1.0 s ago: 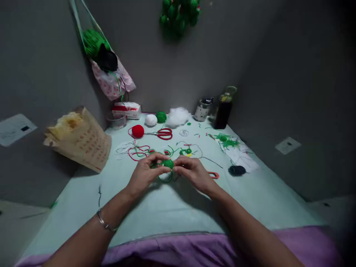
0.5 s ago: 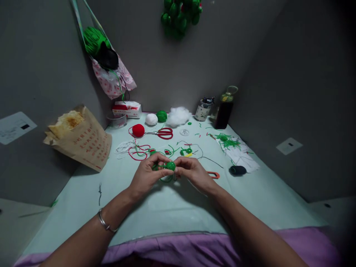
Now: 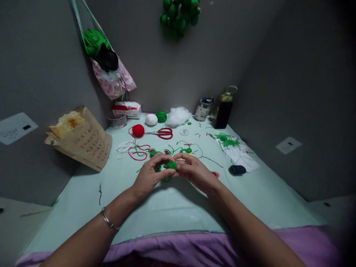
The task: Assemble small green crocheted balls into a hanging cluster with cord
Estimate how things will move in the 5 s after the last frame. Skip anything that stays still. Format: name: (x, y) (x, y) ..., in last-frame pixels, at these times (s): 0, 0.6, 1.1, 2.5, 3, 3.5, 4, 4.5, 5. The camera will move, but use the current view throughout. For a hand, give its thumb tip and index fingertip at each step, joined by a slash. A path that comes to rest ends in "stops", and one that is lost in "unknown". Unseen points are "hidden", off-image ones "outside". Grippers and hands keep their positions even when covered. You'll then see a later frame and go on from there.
green crocheted ball: (171, 166) (173, 167) (163, 163) (169, 161) (168, 173) (155, 168) (157, 165) (154, 164) (155, 161)
needle with dark thread: hidden (177, 164) (247, 129) (180, 159) (179, 167) (172, 166) (173, 166) (172, 166) (176, 158)
left hand: (175, 171)/(173, 163) (176, 170)/(174, 165) (165, 157)/(165, 163) (168, 155)/(173, 158) (177, 169)/(174, 174) (168, 158)/(169, 158) (170, 168)/(171, 169) (171, 165)/(162, 166) (164, 156)/(152, 155)
right hand: (175, 167)/(174, 161) (177, 162)/(177, 166) (256, 114)/(273, 123) (186, 151)/(186, 160) (183, 158)/(183, 169) (174, 165)/(175, 173) (176, 161)/(176, 170) (173, 163)/(175, 173) (180, 156)/(182, 166)

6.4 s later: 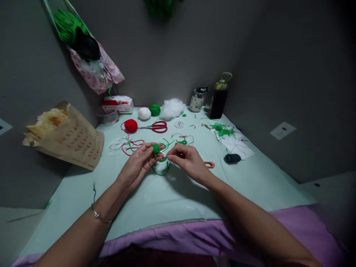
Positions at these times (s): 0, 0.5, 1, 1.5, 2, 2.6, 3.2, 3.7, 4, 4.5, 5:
green crocheted ball: (156, 150) (160, 154) (162, 157) (164, 150) (163, 153) (164, 157) (164, 160) (167, 166) (166, 168) (165, 169) (158, 154)
needle with dark thread: (166, 157) (165, 158) (167, 160) (169, 155) (167, 158) (168, 160) (167, 155) (188, 146) (210, 135) (223, 137) (167, 152)
left hand: (155, 147)/(157, 146) (162, 156)/(159, 149) (165, 161)/(162, 153) (152, 146)/(150, 154) (162, 156)/(162, 148) (165, 161)/(164, 154) (165, 160)/(168, 157) (169, 160)/(172, 161) (168, 160)/(172, 167) (169, 163)/(170, 169) (158, 149)/(157, 154)
right hand: (168, 157)/(169, 161) (165, 158)/(165, 160) (164, 161)/(165, 160) (167, 156)/(168, 155) (165, 158)/(165, 157) (165, 161)/(165, 160) (168, 155)/(167, 156) (193, 129)/(195, 134) (218, 121)/(227, 124) (247, 116)/(241, 113) (169, 150)/(169, 148)

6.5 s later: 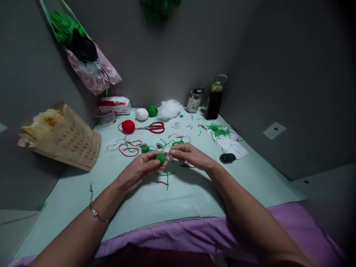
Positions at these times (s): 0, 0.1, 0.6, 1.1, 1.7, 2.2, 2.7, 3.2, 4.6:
green crocheted ball: (160, 159) (160, 159) (155, 153) (152, 149) (155, 151) (153, 150) (155, 150) (154, 150) (163, 163)
needle with dark thread: (169, 154) (171, 152) (160, 157) (159, 157) (159, 157) (157, 157) (157, 158) (157, 156) (217, 137)
left hand: (162, 159)/(167, 154) (163, 162)/(166, 154) (159, 156)/(156, 148) (156, 152)/(151, 146) (158, 155)/(152, 151) (157, 154)/(149, 149) (158, 154)/(153, 147) (157, 153)/(155, 146) (165, 167)/(166, 161)
right hand: (170, 150)/(170, 159) (173, 147)/(175, 156) (162, 161)/(158, 164) (161, 159)/(161, 163) (159, 159)/(162, 165) (157, 159)/(157, 164) (157, 158)/(160, 163) (158, 158)/(160, 158) (236, 114)/(244, 127)

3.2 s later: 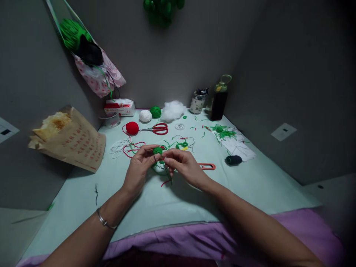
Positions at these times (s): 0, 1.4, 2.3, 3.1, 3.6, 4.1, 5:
green crocheted ball: (158, 152) (168, 166) (165, 161) (160, 152) (159, 153) (162, 154) (165, 161)
needle with dark thread: (161, 158) (223, 139) (172, 156) (165, 159) (165, 158) (166, 159) (175, 155)
left hand: (161, 155)/(159, 148) (170, 170)/(171, 163) (169, 165)/(169, 159) (160, 153)/(161, 149) (161, 155)/(158, 149) (162, 156)/(158, 152) (168, 162)/(168, 157)
right hand: (163, 160)/(164, 161) (242, 115)/(251, 129) (174, 154)/(174, 164) (168, 160)/(165, 164) (168, 159)/(166, 164) (166, 159)/(168, 165) (177, 146)/(181, 150)

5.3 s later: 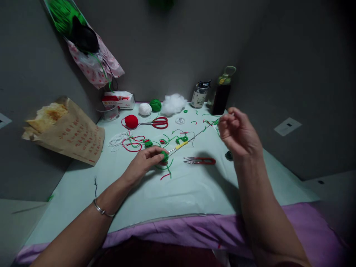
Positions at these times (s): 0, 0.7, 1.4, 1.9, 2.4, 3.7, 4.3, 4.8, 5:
green crocheted ball: (164, 156) (164, 153) (164, 153) (164, 153) (164, 153) (156, 149) (153, 146) (214, 115) (225, 112)
needle with dark thread: (209, 128) (173, 148) (173, 150) (170, 151) (169, 151) (254, 134) hidden hidden hidden
left hand: (165, 155)/(168, 154) (165, 154)/(167, 148) (165, 154)/(166, 148) (165, 156)/(165, 148) (166, 157)/(165, 149) (161, 151)/(157, 148) (158, 145)/(154, 140) (158, 173)/(160, 171) (169, 171)/(167, 170)
right hand: (232, 110)/(233, 116) (179, 146)/(175, 148) (179, 147)/(174, 153) (172, 150)/(170, 152) (171, 150)/(169, 153) (302, 99)/(293, 118) (172, 146)/(167, 140) (209, 118)/(206, 116) (223, 112)/(220, 111)

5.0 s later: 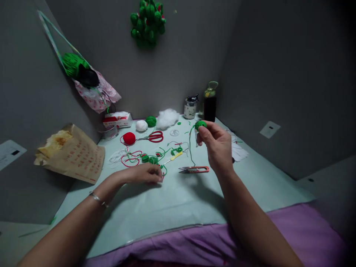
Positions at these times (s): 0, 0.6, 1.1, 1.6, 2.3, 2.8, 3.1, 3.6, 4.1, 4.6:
green crocheted ball: (200, 125) (174, 145) (161, 160) (149, 151) (147, 148) (153, 152) (153, 152) (155, 155) (160, 157) (162, 162)
needle with dark thread: hidden hidden hidden (181, 141) (171, 167) (160, 160) (160, 161) (159, 160) (163, 160) (165, 161)
left hand: (162, 183)/(161, 182) (168, 151)/(166, 140) (157, 155)/(162, 151) (151, 153)/(149, 149) (146, 149)/(146, 143) (153, 153)/(151, 148) (153, 154)/(151, 149) (156, 156)/(152, 153) (164, 162)/(160, 158) (165, 165)/(163, 161)
right hand: (198, 126)/(197, 125) (172, 151)/(172, 142) (161, 164)/(157, 154) (192, 134)/(185, 132) (184, 178)/(185, 180) (161, 162)/(161, 165) (161, 163)/(161, 165) (160, 161)/(160, 162) (163, 159)/(163, 160) (166, 159)/(166, 161)

